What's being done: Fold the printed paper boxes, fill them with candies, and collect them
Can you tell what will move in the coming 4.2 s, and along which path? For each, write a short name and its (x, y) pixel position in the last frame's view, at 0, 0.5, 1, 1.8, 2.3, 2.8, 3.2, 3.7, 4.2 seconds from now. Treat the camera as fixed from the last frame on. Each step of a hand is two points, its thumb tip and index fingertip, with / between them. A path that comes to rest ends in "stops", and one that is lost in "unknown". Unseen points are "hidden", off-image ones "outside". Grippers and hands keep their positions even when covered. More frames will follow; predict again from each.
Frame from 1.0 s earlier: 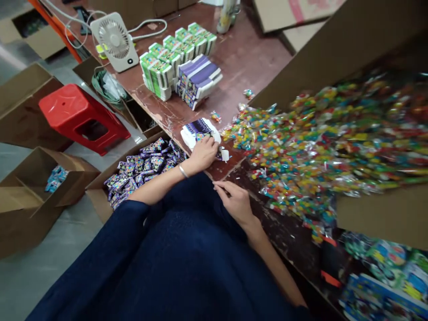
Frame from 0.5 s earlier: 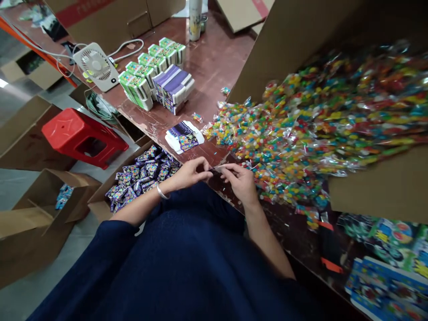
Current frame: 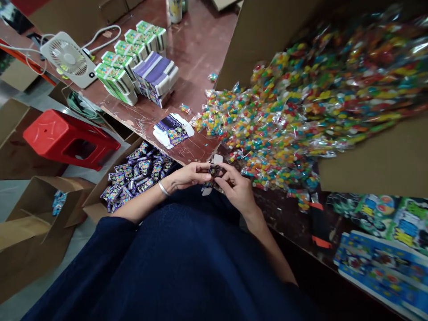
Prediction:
purple printed paper box: (213, 174) (216, 170) (214, 178) (211, 180) (212, 183) (207, 166) (212, 170) (212, 176) (208, 175)
left hand: (213, 180)/(220, 173) (218, 170)/(215, 166) (217, 180)/(216, 168) (212, 181)/(214, 165) (212, 181)/(204, 173) (204, 175)/(204, 167) (211, 176)/(210, 168) (214, 180)/(211, 166) (211, 178)/(207, 161)
right hand: (217, 177)/(217, 167) (219, 171)/(219, 171) (222, 169)/(220, 170) (217, 166)/(220, 171) (226, 167)/(224, 165) (240, 153)/(237, 154) (218, 161)/(216, 162) (217, 167)/(216, 169) (211, 165)/(217, 165)

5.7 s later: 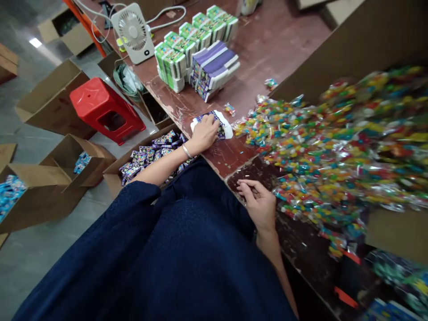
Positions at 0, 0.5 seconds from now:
purple printed paper box: (214, 127) (239, 170)
left hand: (216, 137)/(218, 129) (245, 166)/(229, 163)
right hand: (242, 183)/(239, 182) (242, 177)/(246, 163)

